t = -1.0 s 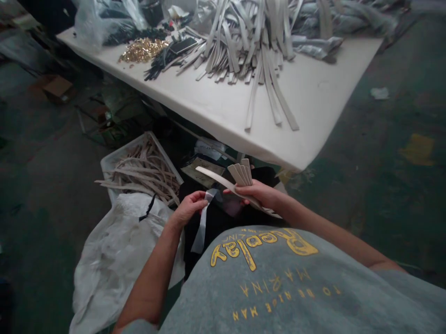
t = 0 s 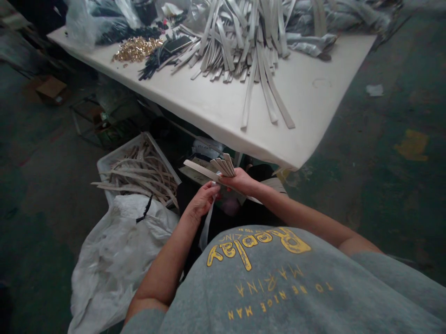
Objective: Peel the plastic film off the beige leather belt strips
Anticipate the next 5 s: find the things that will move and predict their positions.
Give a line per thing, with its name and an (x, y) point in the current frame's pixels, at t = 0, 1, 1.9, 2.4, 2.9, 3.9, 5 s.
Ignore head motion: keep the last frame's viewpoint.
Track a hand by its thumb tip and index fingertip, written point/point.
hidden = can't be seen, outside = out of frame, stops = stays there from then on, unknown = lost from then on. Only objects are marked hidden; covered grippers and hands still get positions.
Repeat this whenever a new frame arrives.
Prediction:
bunch of beige leather strips: (226, 168) (225, 164) (233, 158) (232, 157) (232, 159) (234, 157) (235, 155)
beige leather strip: (206, 173) (205, 168) (212, 159) (210, 157) (211, 161) (213, 157) (214, 156)
translucent plastic film sleeve: (209, 212) (209, 200) (207, 195) (210, 194) (211, 201) (210, 197) (217, 196)
left hand: (221, 187)/(218, 186) (214, 185)/(211, 184) (211, 196)/(206, 195) (207, 218)/(208, 213) (205, 210)/(211, 206) (202, 217)/(204, 214) (216, 232)/(209, 227)
right hand: (216, 180)/(221, 182) (216, 176)/(218, 176) (221, 168)/(223, 169) (221, 168)/(223, 169) (222, 171)/(224, 172) (224, 170)/(226, 170) (224, 167)/(226, 168)

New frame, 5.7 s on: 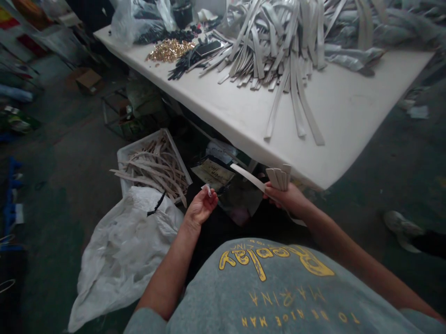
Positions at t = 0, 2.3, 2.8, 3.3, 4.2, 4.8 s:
bunch of beige leather strips: (280, 180) hidden hidden (271, 195) (273, 198) (281, 218)
beige leather strip: (252, 179) hidden hidden (253, 196) (256, 198) (252, 202)
translucent plastic film sleeve: (208, 191) hidden hidden (241, 190) (250, 196) (249, 198)

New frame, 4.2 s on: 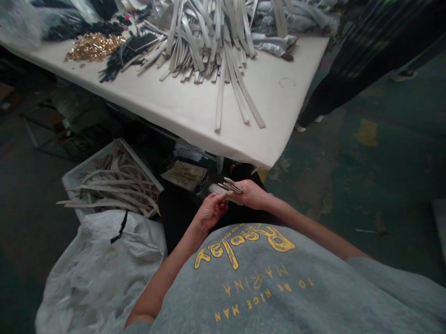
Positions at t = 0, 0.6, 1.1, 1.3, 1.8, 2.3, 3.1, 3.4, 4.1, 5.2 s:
bunch of beige leather strips: (233, 186) (240, 204) (243, 198) (232, 166) (222, 185) (230, 180) (220, 179) (223, 187) (214, 194) (212, 205)
beige leather strip: (219, 190) (215, 196) (172, 208) (197, 232) (211, 228) (214, 201) (183, 191) (78, 181) hidden hidden
translucent plastic film sleeve: (214, 190) (212, 193) (172, 208) (197, 232) (211, 228) (201, 217) (190, 204) (99, 179) hidden hidden
left hand: (222, 193)/(219, 194) (199, 183)/(206, 178) (122, 167)/(128, 166) (185, 188)/(190, 191) (224, 198)/(229, 195) unknown
right hand: (228, 194)/(237, 201) (230, 210)/(228, 210) (230, 206)/(231, 208) (219, 181)/(210, 175) (210, 191)/(205, 190) (215, 188)/(211, 188) (207, 186)/(201, 183) (212, 192)/(208, 190) (209, 213)/(200, 184) (203, 221)/(214, 224)

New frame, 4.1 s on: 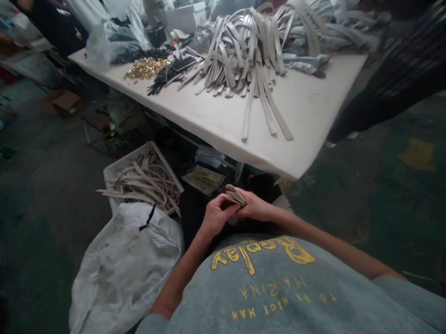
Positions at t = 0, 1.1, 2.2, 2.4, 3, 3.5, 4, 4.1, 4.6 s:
bunch of beige leather strips: (237, 198) (234, 209) (242, 184) (234, 188) (256, 171) (249, 182) (242, 170) (243, 169) (238, 170)
beige leather strip: hidden (220, 214) (225, 190) (213, 195) (239, 174) (230, 191) (223, 174) stops
translucent plastic film sleeve: hidden hidden (195, 199) (207, 204) (217, 199) (226, 207) (230, 197) (232, 200) (231, 203)
left hand: (239, 206)/(238, 202) (124, 267)/(108, 269) (184, 187)/(186, 189) (202, 186)/(203, 188) (217, 195)/(213, 202) (211, 184)/(208, 186) unknown
right hand: (231, 215)/(223, 187) (225, 222)/(233, 228) (231, 198)/(226, 201) (225, 202)/(220, 205) (243, 183)/(235, 187) (241, 196)/(238, 201) (230, 182)/(227, 186) (230, 181)/(228, 186) (227, 179)/(226, 186)

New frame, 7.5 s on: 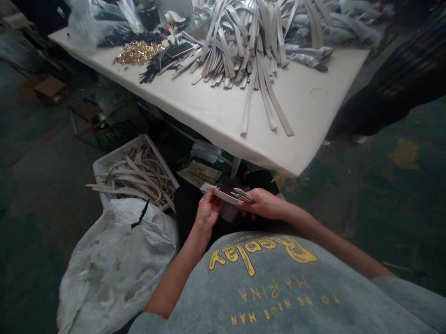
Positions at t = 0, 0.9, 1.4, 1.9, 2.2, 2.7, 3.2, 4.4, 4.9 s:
bunch of beige leather strips: (243, 196) (252, 195) (242, 192) (246, 191) (265, 189) (249, 196) (268, 212) (262, 170) (270, 173)
beige leather strip: (228, 198) (227, 195) (226, 191) (232, 191) (236, 195) (236, 197) (230, 202) (256, 209) (245, 186)
translucent plastic film sleeve: (208, 188) (208, 187) (214, 186) (224, 187) (218, 188) (234, 197) (218, 191) (249, 226) (245, 215)
left hand: (213, 188)/(214, 190) (215, 188)/(216, 188) (221, 188)/(222, 188) (228, 189)/(230, 191) (221, 188)/(223, 187) (235, 196)/(239, 194) (186, 168)/(198, 164) (238, 201)/(242, 198) (246, 199)/(248, 204)
right hand: (236, 205)/(245, 214) (237, 198)/(247, 206) (238, 195)/(249, 204) (241, 195)/(250, 203) (253, 190)/(243, 187) (242, 197)/(235, 196) (254, 219)/(261, 225) (248, 177)/(244, 181) (250, 178)/(245, 181)

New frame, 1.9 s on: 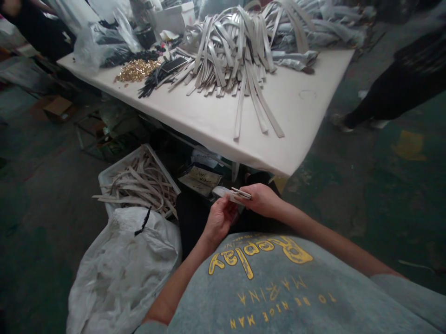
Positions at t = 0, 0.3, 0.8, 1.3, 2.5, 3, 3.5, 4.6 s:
bunch of beige leather strips: (242, 194) (258, 191) (243, 198) (262, 213) (252, 173) (259, 175) (243, 184) (223, 198)
beige leather strip: (229, 195) (233, 199) (232, 200) (227, 206) (250, 211) (239, 189) (194, 187) hidden
translucent plastic film sleeve: (220, 191) (215, 192) (230, 200) (214, 196) (244, 228) (240, 217) (197, 202) hidden
left hand: (225, 193)/(227, 195) (218, 192)/(220, 191) (231, 199)/(235, 197) (185, 175)/(196, 171) (233, 204)/(238, 201) (241, 202)/(244, 206) (196, 191)/(201, 188) (228, 206)/(226, 202)
right hand: (236, 198)/(247, 205) (247, 192)/(238, 190) (237, 200)/(231, 200) (249, 221)/(256, 226) (237, 180)/(237, 185) (239, 181)/(237, 185) (228, 187)/(226, 187) (225, 212)/(213, 196)

